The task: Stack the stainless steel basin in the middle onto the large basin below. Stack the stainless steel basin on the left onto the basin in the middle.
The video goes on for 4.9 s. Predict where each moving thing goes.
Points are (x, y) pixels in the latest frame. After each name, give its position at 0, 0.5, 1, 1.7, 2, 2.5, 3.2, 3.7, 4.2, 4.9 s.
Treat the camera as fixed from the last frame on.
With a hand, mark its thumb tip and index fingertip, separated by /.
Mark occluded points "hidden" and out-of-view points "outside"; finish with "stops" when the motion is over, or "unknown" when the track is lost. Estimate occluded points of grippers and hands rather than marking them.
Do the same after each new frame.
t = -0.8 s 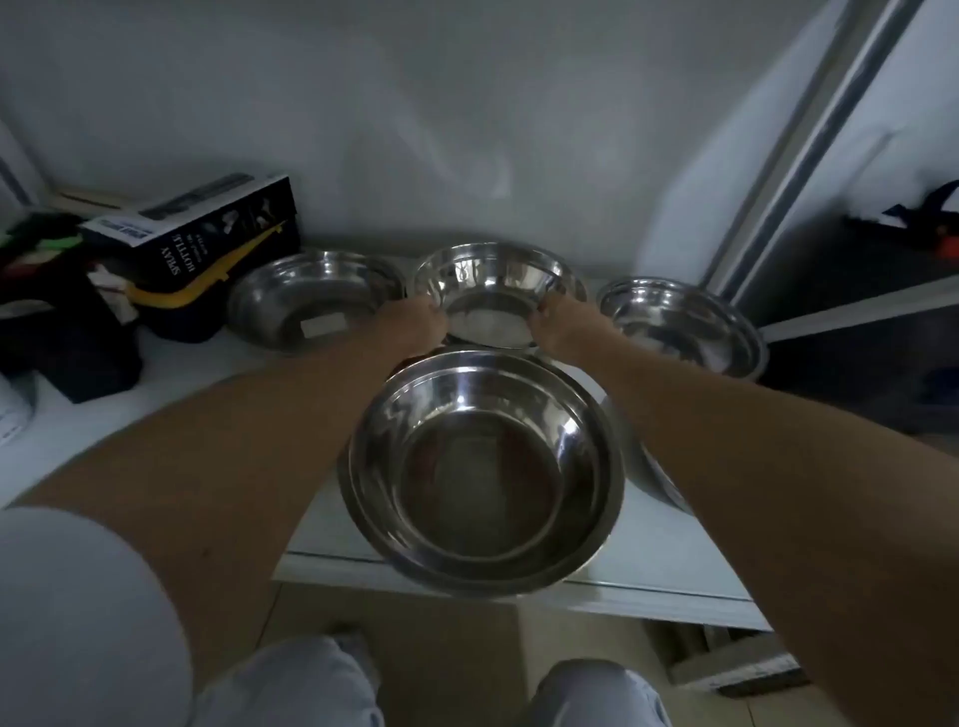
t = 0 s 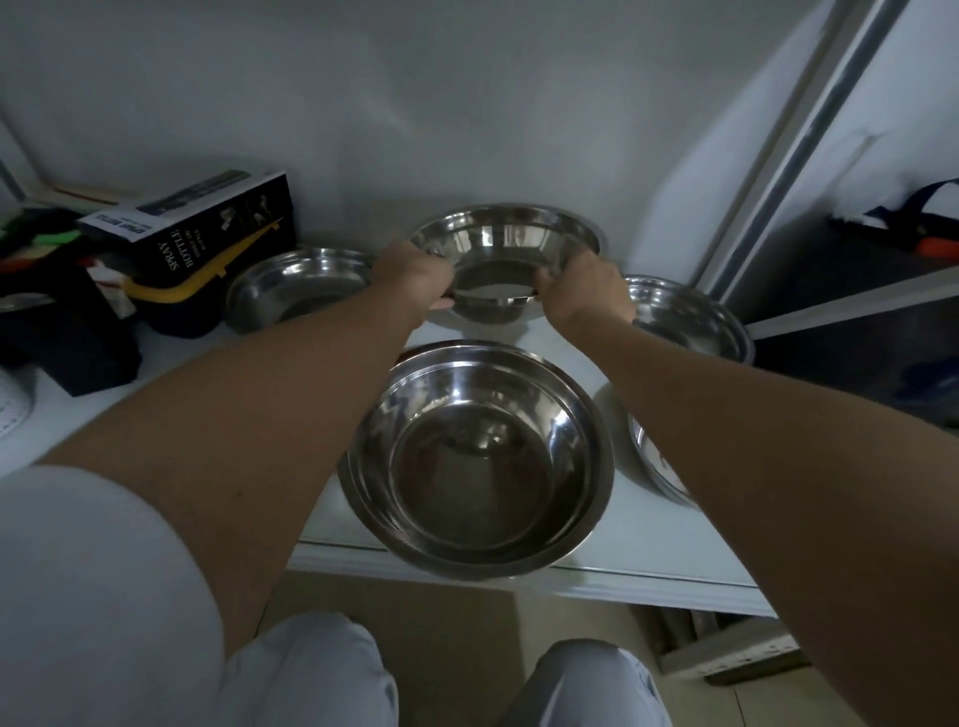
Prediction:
large stainless steel basin: (505, 258) (482, 349) (477, 428) (477, 460) stops
shallow steel basin with white label: (304, 291) (304, 291) (304, 291) (311, 300) (313, 296) (432, 283) (449, 305) (449, 305) (449, 305) hidden
shallow stainless steel basin: (677, 322) (677, 322) (677, 322) (669, 328) (668, 327) (671, 328) (580, 244) (466, 240) (457, 283) (452, 276)
left hand: (448, 280)/(437, 269) (376, 347)/(382, 342) (360, 371)/(353, 392) (363, 342)/(354, 326) (363, 328)/(363, 320) (469, 304)/(472, 301) (497, 229)/(495, 269) (419, 256)/(421, 253) (394, 297)/(389, 303) (387, 283)/(375, 278)
right hand: (541, 269)/(568, 262) (596, 325)/(606, 337) (593, 399)/(600, 392) (608, 356)/(616, 337) (602, 351)/(613, 318) (614, 351)/(626, 329) (571, 291)/(558, 284) (515, 257)/(527, 224) (515, 296)/(533, 278) (518, 287)/(533, 273)

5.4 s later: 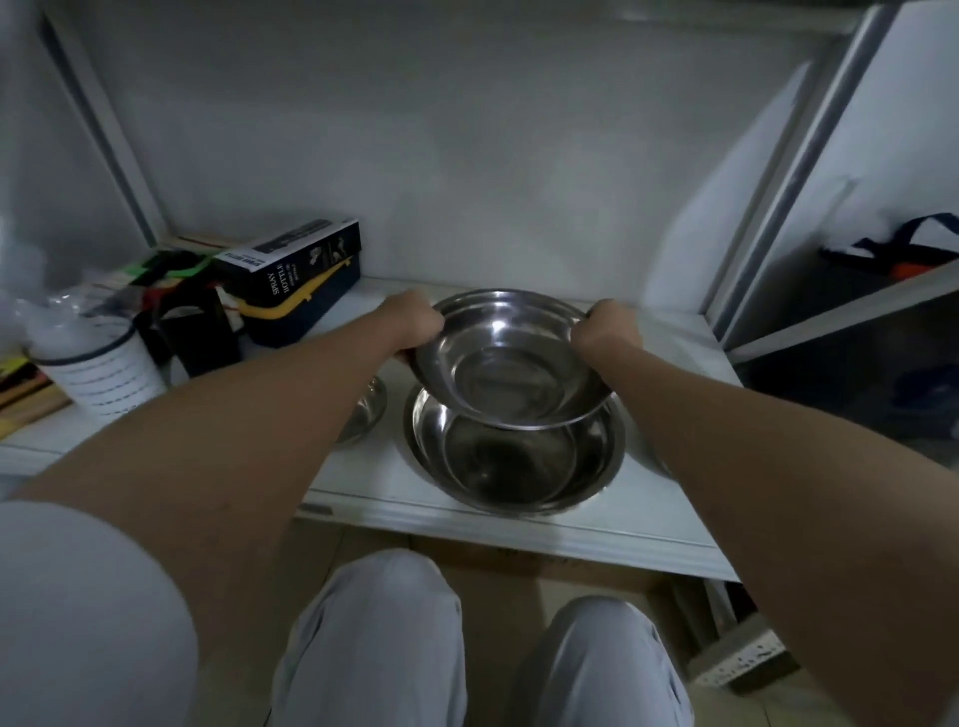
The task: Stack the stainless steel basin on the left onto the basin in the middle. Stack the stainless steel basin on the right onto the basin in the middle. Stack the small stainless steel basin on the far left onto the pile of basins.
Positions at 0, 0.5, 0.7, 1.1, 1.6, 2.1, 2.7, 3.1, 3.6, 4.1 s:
shallow stainless steel basin: (508, 360) (507, 435) (504, 436) (527, 431) stops
small steel basin with red sticker: (652, 447) (652, 447) (652, 447) (652, 447) (714, 436) (517, 365) (513, 422) (501, 415) stops
smallest steel basin: (357, 409) (357, 409) (357, 409) (357, 409) (357, 409) (357, 409) (357, 409) (357, 409) (283, 406) (382, 349)
left hand: (434, 321)/(430, 331) (422, 382)/(424, 388) (421, 386)/(421, 389) (542, 365)/(534, 355) (652, 405)/(649, 386) (451, 333)/(453, 326) (450, 391)/(447, 386) (387, 347)/(385, 339) (275, 392)/(274, 373) (365, 326)/(369, 320)
right hand: (574, 325)/(587, 325) (567, 402)/(582, 395) (566, 408)/(574, 394) (637, 388)/(638, 364) (753, 440)/(769, 438) (573, 357)/(576, 352) (568, 410)/(570, 397) (478, 359)/(477, 342) (358, 391)/(359, 383) (450, 331)/(454, 315)

